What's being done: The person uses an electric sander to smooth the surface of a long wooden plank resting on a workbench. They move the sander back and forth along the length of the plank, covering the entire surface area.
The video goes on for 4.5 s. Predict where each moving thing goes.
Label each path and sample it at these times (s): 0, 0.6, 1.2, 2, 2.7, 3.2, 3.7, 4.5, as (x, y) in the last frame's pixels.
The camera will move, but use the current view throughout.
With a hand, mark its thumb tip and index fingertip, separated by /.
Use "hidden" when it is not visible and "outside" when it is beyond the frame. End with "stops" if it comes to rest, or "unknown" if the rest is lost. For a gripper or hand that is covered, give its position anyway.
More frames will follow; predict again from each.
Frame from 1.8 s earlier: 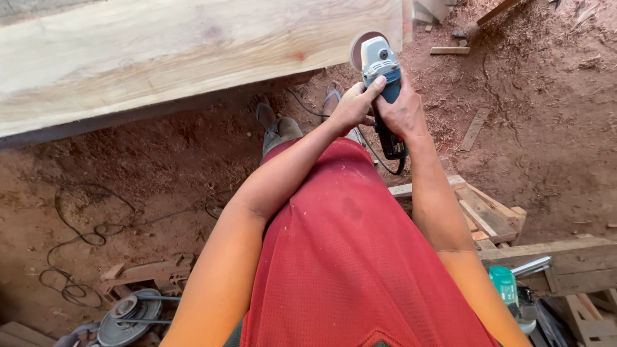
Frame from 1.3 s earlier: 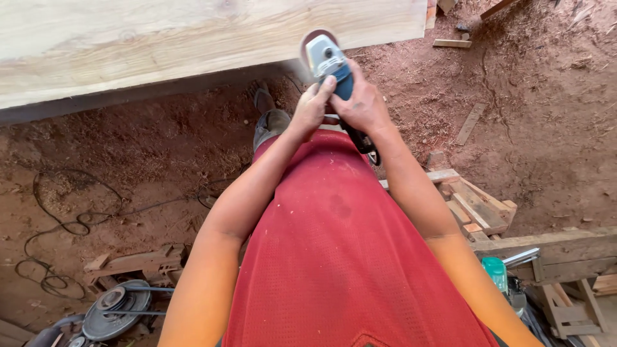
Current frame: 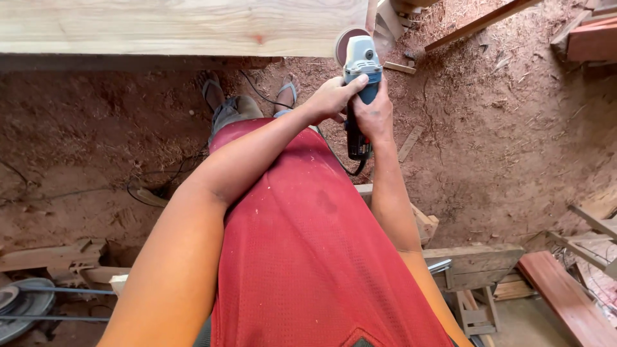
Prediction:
blue and silver electric disc sander: (362, 84) (384, 68) (357, 45) (266, 39) (161, 37) (105, 37) (37, 34) (56, 16)
left hand: (372, 78)/(359, 92) (393, 61)/(374, 74) (362, 34)/(352, 55) (258, 28)/(267, 52) (139, 26)/(174, 52) (76, 29)/(118, 42) (13, 26)/(57, 36) (32, 6)/(71, 26)
right hand: (354, 90)/(375, 69) (378, 71)/(395, 55) (351, 47)/(369, 29) (264, 45)/(278, 35) (156, 47)/(175, 28) (99, 49)/(119, 18) (15, 42)/(34, 10) (36, 26)/outside

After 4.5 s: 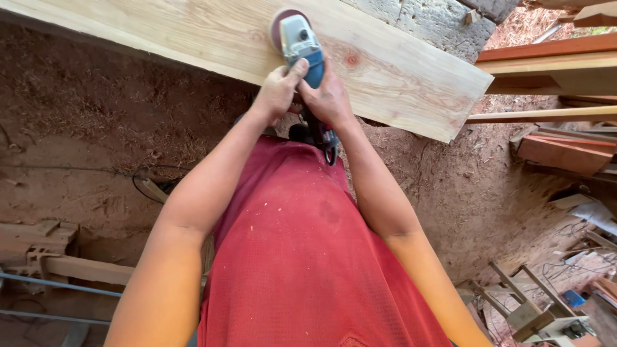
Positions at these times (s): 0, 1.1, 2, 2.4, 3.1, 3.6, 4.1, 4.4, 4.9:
blue and silver electric disc sander: (308, 69) (405, 108) (469, 122) (484, 127) (507, 132) (494, 144) (468, 136) (450, 130) (414, 121)
left hand: (304, 61)/(306, 76) (408, 102)/(398, 113) (477, 118)/(458, 128) (493, 124)/(474, 132) (520, 128)/(499, 138) (517, 141)/(482, 146) (479, 133)/(452, 141) (461, 126)/(436, 135) (418, 117)/(401, 127)
right hand: (296, 75)/(316, 50) (400, 110)/(413, 92) (466, 124)/(474, 109) (480, 128)/(489, 115) (509, 132)/(511, 122) (492, 143)/(497, 135) (470, 136)/(473, 130) (447, 131)/(453, 129) (411, 125)/(419, 118)

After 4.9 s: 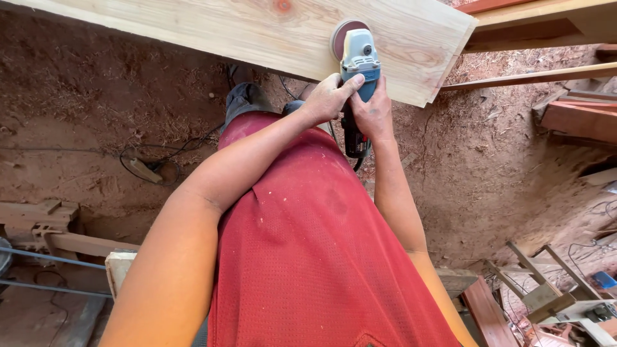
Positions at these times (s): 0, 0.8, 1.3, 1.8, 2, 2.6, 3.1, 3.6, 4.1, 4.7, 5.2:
blue and silver electric disc sander: (361, 80) (320, 74) (389, 100) (429, 111) (453, 108) (469, 73) (445, 56) (391, 36) (336, 22) (288, 2) outside
left hand: (363, 74)/(351, 89) (314, 71)/(316, 82) (392, 98)/(376, 112) (438, 108)/(414, 116) (472, 109)/(440, 116) (488, 68)/(452, 77) (459, 47)/(430, 60) (396, 26)/(376, 43) (336, 8)/(327, 30) outside/(284, 18) outside
right hand: (352, 85)/(365, 76) (313, 82)/(336, 53) (385, 107)/(404, 89) (427, 110)/(443, 99) (448, 108)/(461, 100) (466, 70)/(475, 65) (442, 54)/(451, 50) (385, 36)/(399, 30) (324, 19)/(343, 11) outside outside

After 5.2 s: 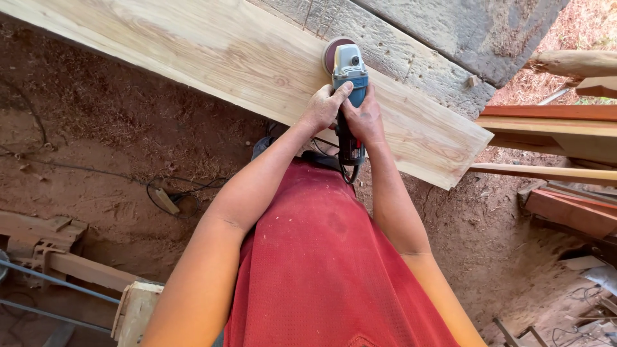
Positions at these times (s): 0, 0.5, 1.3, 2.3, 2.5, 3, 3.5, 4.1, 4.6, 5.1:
blue and silver electric disc sander: (351, 92) (316, 73) (230, 30) (388, 112) (410, 124) (440, 146) (475, 164) (493, 174) (512, 186) (478, 185)
left hand: (353, 83)/(344, 101) (312, 64)/(311, 85) (218, 20)/(235, 29) (381, 102)/(372, 116) (410, 116)/(394, 130) (437, 139)/(420, 149) (479, 160)/(458, 169) (498, 171)/(474, 178) (519, 183)/(489, 181) (482, 181)/(457, 179)
right hand: (341, 91)/(356, 87) (303, 74)/(322, 69) (215, 38)/(235, 9) (390, 116)/(404, 105) (409, 127)/(421, 116) (445, 150)/(454, 138) (475, 167)/(483, 156) (495, 177)/(505, 166) (521, 189)/(525, 183) (484, 189)/(491, 179)

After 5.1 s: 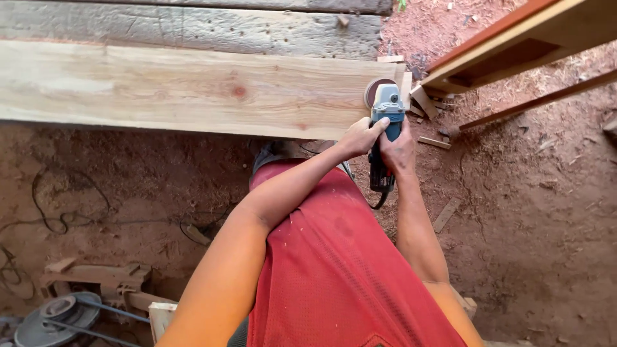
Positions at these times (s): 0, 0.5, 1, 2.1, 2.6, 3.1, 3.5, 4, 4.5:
blue and silver electric disc sander: (388, 124) (315, 115) (241, 107) (289, 119) (318, 123) (349, 126) (371, 127) (380, 138) (327, 142)
left hand: (387, 117)/(376, 127) (313, 111)/(314, 122) (241, 103)/(247, 114) (288, 115)/(291, 129) (316, 121)/(316, 133) (349, 122)/(347, 135) (372, 124)/(366, 133) (387, 133)/(378, 139) (326, 139)/(326, 150)
right hand: (383, 125)/(399, 112) (307, 116)/(321, 111) (224, 110)/(240, 102) (279, 123)/(295, 114) (310, 126)/(325, 120) (340, 127)/(352, 120) (366, 124)/(376, 121) (376, 133)/(386, 129) (318, 142)/(330, 137)

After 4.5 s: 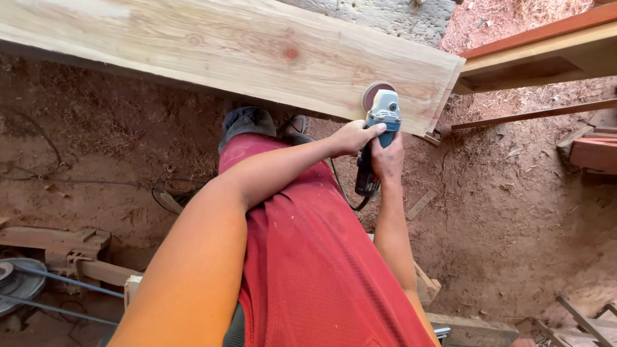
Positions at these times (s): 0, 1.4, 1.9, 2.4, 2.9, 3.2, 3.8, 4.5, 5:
blue and silver electric disc sander: (382, 131) (221, 92) (131, 50) outside (221, 36) (281, 59) (363, 127) (305, 121) (232, 103)
left hand: (386, 128)/(374, 138) (218, 89)/(225, 106) (116, 43)/(145, 64) outside/(99, 13) (212, 26)/(223, 50) (277, 47)/(278, 71) (368, 123)/(354, 127) (305, 117)/(303, 135) (229, 100)/(235, 116)
right hand: (375, 130)/(385, 126) (206, 96)/(231, 77) (108, 58)/(138, 30) outside (207, 36)/(226, 30) (268, 58)/(284, 58) (359, 125)/(366, 125) (297, 125)/(314, 115) (220, 112)/(245, 91)

